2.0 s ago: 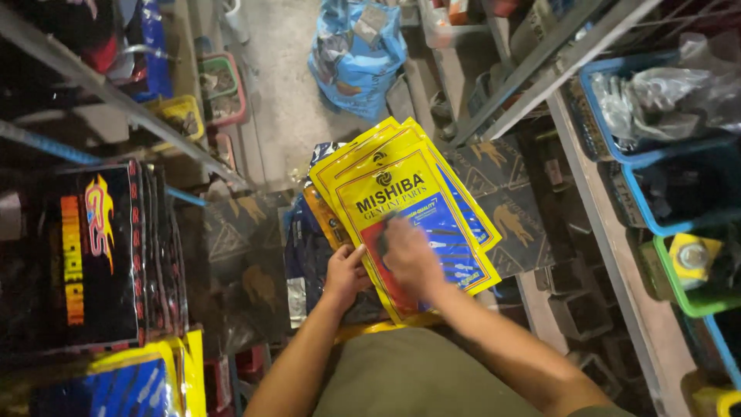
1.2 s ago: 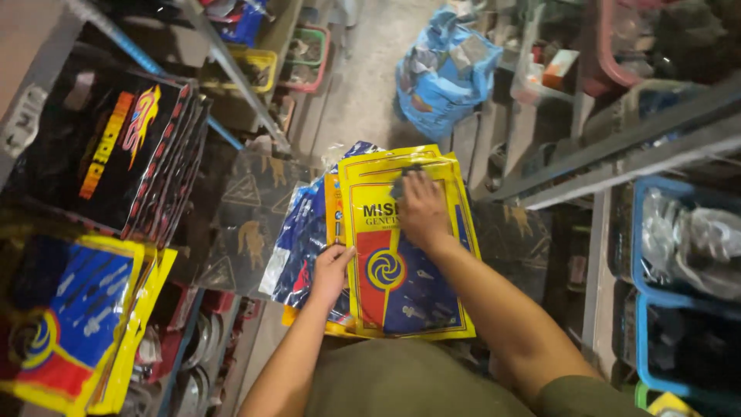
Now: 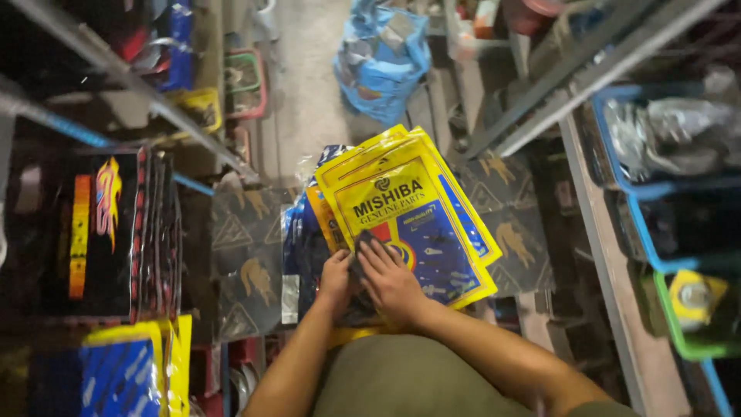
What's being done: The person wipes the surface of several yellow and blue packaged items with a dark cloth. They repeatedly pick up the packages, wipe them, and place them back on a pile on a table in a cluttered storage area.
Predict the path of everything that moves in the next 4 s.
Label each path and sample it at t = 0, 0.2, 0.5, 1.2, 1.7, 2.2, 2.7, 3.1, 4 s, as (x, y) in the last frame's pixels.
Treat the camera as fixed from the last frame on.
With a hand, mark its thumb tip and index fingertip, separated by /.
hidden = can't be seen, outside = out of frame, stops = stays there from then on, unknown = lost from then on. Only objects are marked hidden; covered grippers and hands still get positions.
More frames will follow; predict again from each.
dark wiping cloth: (365, 250) (395, 284) (457, 258) (388, 179) (380, 314) (355, 193) (379, 234) (413, 259) (383, 175)
left hand: (358, 252)/(359, 254) (354, 242)/(352, 249) (353, 246)/(351, 252) (353, 255)/(354, 262) (349, 261)/(355, 265) (335, 257)/(353, 264) (353, 241)/(359, 256) (360, 241)/(358, 247) (362, 249)/(361, 258)
right hand: (360, 279)/(359, 254) (392, 299)/(391, 275) (445, 276)/(458, 254) (384, 197)/(385, 173) (398, 332)/(381, 324) (363, 211)/(348, 195) (379, 259)/(373, 237) (411, 285)/(410, 262) (379, 191)/(378, 171)

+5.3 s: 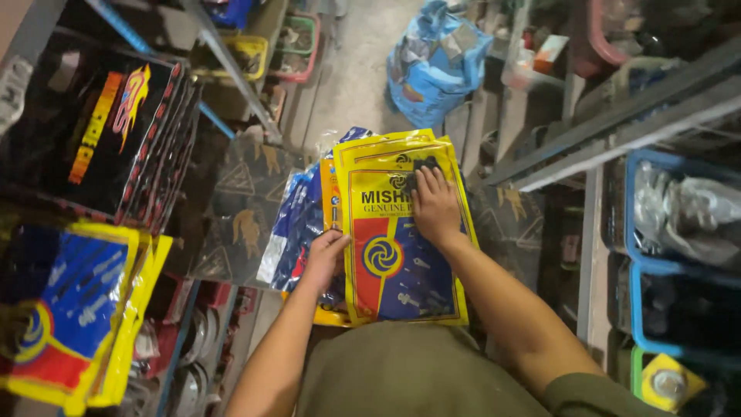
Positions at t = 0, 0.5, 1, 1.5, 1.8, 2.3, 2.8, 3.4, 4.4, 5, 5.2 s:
dark wiping cloth: (424, 174) (358, 231) (416, 280) (420, 187) (374, 177) (352, 262) (359, 195) (435, 227) (407, 177) (347, 278) (353, 299)
left hand: (347, 237)/(347, 241) (339, 220)/(339, 232) (343, 216)/(344, 228) (339, 222)/(340, 233) (341, 235)/(346, 241) (334, 231)/(350, 245) (327, 230)/(345, 243) (346, 235)/(343, 241) (346, 237)/(344, 244) (324, 227)/(351, 239) (325, 230)/(350, 242)
right hand: (413, 192)/(416, 170) (352, 259)/(351, 234) (403, 298)/(412, 274) (403, 200)/(416, 181) (365, 195)/(365, 178) (359, 291)/(348, 277) (358, 220)/(349, 202) (421, 241)/(431, 221) (396, 198)/(405, 175) (359, 296)/(340, 280) (370, 322)/(357, 314)

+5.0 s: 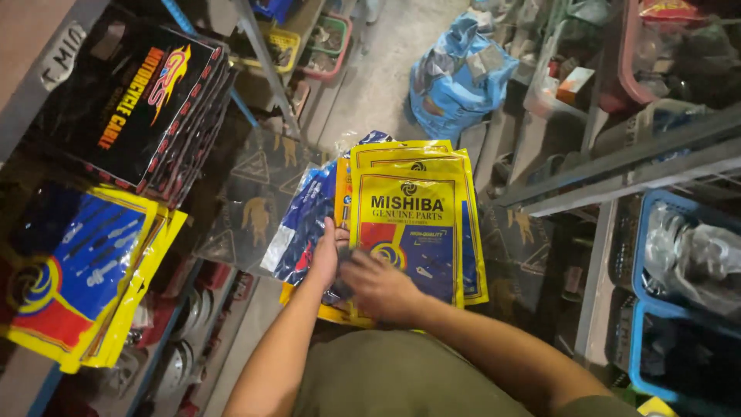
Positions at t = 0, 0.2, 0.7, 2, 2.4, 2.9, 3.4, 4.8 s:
dark wiping cloth: (346, 272) (349, 294) (388, 181) (369, 214) (404, 182) (369, 223) (346, 249) (448, 190)
left hand: (329, 219)/(355, 236) (329, 223)/(353, 239) (347, 231)/(350, 244) (352, 226)/(352, 231) (348, 232)/(347, 237) (348, 234)/(349, 238) (335, 224)/(345, 238) (354, 226)/(351, 233)
right hand: (355, 292)/(339, 273) (363, 319)/(351, 309) (390, 202)/(383, 181) (362, 240)/(362, 214) (403, 203)/(400, 181) (369, 244)/(360, 221) (362, 265)/(346, 259) (434, 204)/(446, 185)

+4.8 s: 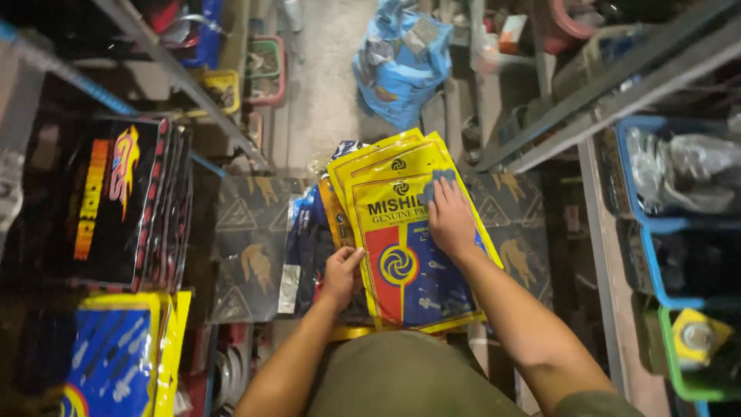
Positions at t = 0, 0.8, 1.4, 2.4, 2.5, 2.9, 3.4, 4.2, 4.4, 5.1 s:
dark wiping cloth: (439, 185) (386, 329) (403, 177) (420, 248) (422, 222) (423, 179) (386, 216) (391, 176) (414, 175) (400, 254)
left hand: (362, 250)/(362, 257) (337, 248)/(364, 256) (349, 241)/(359, 257) (363, 236)/(361, 245) (362, 236)/(361, 245) (366, 246)/(366, 252) (371, 258)/(374, 261) (366, 257)/(367, 264) stops
right hand: (431, 203)/(435, 181) (407, 344)/(395, 341) (406, 196)/(400, 176) (411, 271)/(411, 248) (415, 244)/(417, 221) (418, 200)/(419, 176) (391, 235)/(379, 216) (391, 192)/(385, 173) (407, 194)/(409, 171) (400, 277)/(400, 252)

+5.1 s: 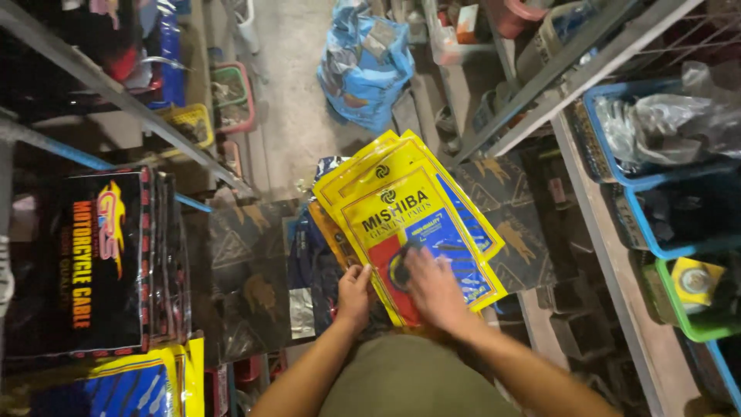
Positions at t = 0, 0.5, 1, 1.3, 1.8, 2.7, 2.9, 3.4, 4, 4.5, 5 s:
yellow Mishiba cable package: (423, 251) (424, 257) (433, 252) (438, 253) (430, 253) (418, 249) (418, 252) (414, 252) (432, 261) (408, 248) (402, 252)
dark wiping cloth: (405, 262) (394, 192) (416, 283) (436, 288) (429, 200) (404, 284) (447, 263) (386, 186) (407, 225) (454, 206) (354, 242)
left hand: (367, 268)/(369, 273) (371, 270)/(373, 274) (379, 271)/(380, 274) (383, 271)/(386, 272) (380, 270)/(382, 273) (361, 266)/(369, 266) (361, 269)/(368, 268) (363, 271)/(368, 277) (388, 268)/(404, 253) (385, 271)/(345, 264) (370, 264)/(360, 251)
right hand: (410, 285)/(405, 260) (395, 204)/(386, 181) (429, 309)/(410, 295) (447, 310)/(431, 298) (427, 221)/(420, 200) (407, 319)/(399, 293) (443, 297)/(439, 271) (383, 206)/(376, 187) (409, 264)/(394, 205) (451, 220)/(445, 213) (365, 266)/(350, 247)

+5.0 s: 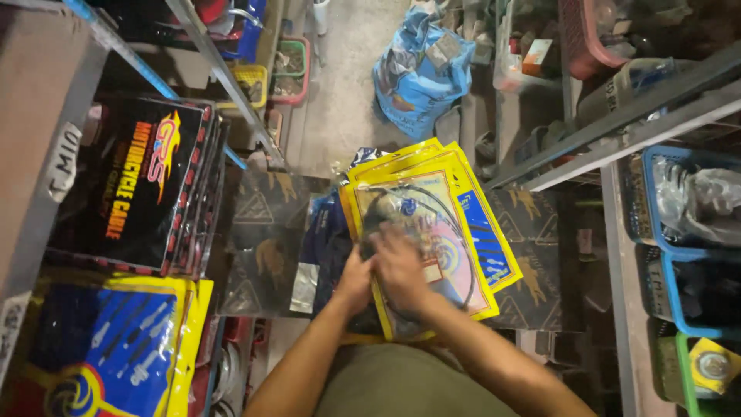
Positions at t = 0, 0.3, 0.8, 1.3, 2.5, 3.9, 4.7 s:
yellow Mishiba cable package: (417, 254) (406, 247) (400, 246) (409, 250) (414, 260) (395, 247) (412, 257)
dark wiping cloth: (375, 229) (344, 210) (433, 197) (380, 261) (378, 269) (438, 256) (369, 225)
left hand: (382, 256)/(376, 241) (365, 266)/(368, 247) (369, 258)/(366, 247) (341, 240)/(371, 244) (327, 256)/(370, 251) (356, 246)/(361, 239) (343, 251)/(368, 244)
right hand: (378, 255)/(370, 233) (336, 226)/(330, 205) (426, 204)/(437, 187) (378, 288)/(366, 269) (379, 284)/(363, 278) (437, 272)/(447, 251) (354, 253)/(373, 218)

